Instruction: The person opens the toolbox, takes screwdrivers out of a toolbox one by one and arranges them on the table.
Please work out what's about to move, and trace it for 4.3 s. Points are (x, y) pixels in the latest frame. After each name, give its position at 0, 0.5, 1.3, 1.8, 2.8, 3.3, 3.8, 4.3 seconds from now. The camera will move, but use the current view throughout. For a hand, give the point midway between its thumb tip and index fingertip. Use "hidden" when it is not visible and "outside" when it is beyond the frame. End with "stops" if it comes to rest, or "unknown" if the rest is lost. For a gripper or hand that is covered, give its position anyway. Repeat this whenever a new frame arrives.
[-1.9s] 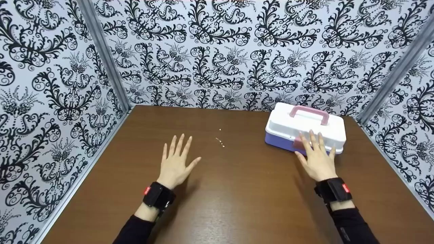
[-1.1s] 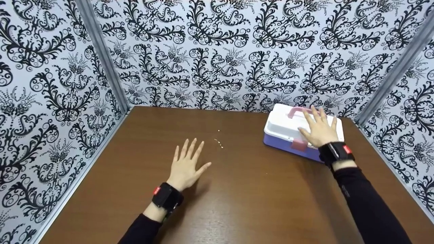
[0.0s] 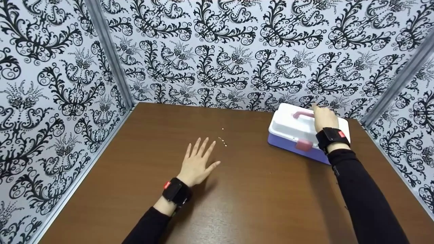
white and purple toolbox with pink handle: (307, 132) (308, 132) (296, 138) (284, 143) (258, 148) (251, 149) stops
right hand: (318, 113) (316, 119) (303, 122) (291, 127) (260, 133) (252, 135) (252, 135) (248, 144)

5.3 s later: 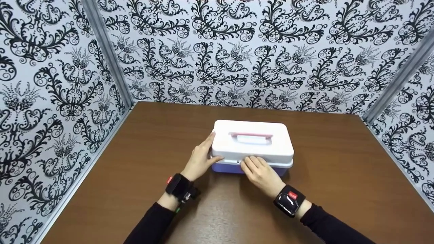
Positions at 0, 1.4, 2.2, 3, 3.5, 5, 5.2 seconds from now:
white and purple toolbox with pink handle: (252, 147) (252, 147) (252, 148) (252, 148) (252, 148) (243, 150) (241, 150)
right hand: (247, 167) (246, 167) (247, 175) (260, 177) (288, 157) (280, 142) (276, 139)

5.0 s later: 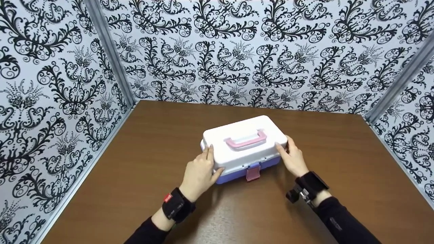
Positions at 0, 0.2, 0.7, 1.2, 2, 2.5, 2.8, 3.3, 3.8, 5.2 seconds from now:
white and purple toolbox with pink handle: (244, 149) (243, 149) (241, 148) (239, 148) (232, 149) (229, 151) stops
left hand: (219, 159) (220, 161) (221, 160) (202, 137) (208, 152) (215, 165) (215, 163) (240, 162) (243, 164) (222, 146)
right hand: (281, 142) (278, 139) (278, 136) (274, 151) (259, 145) (252, 137) (252, 137) (260, 143) (257, 149) (253, 149)

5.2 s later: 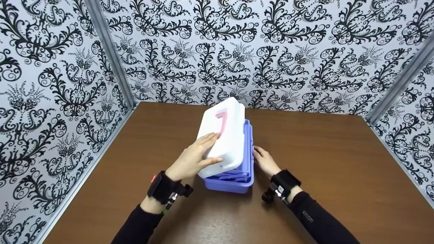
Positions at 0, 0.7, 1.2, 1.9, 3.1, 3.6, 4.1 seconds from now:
white and purple toolbox with pink handle: (228, 150) (224, 150) (217, 149) (213, 150) (210, 152) stops
left hand: (222, 148) (191, 143) (172, 153) (161, 166) (162, 182) (157, 174) (161, 147)

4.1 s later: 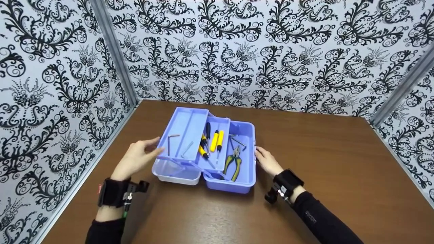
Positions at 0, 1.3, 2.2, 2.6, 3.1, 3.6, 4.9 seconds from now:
yellow-handled screwdriver: (220, 144) (220, 144) hidden hidden (219, 136) (226, 131) (267, 139)
right hand: (255, 151) (251, 140) (221, 146) (216, 147) (219, 148) (226, 137) (269, 137)

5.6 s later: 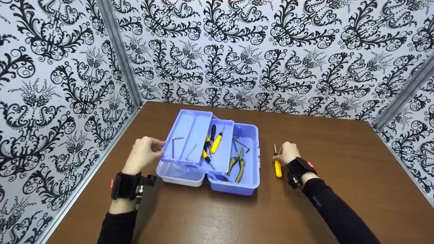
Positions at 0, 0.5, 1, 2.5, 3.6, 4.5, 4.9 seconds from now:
right hand: (277, 160) (276, 162) (276, 162) (273, 138) (232, 138) (218, 149) (217, 150)

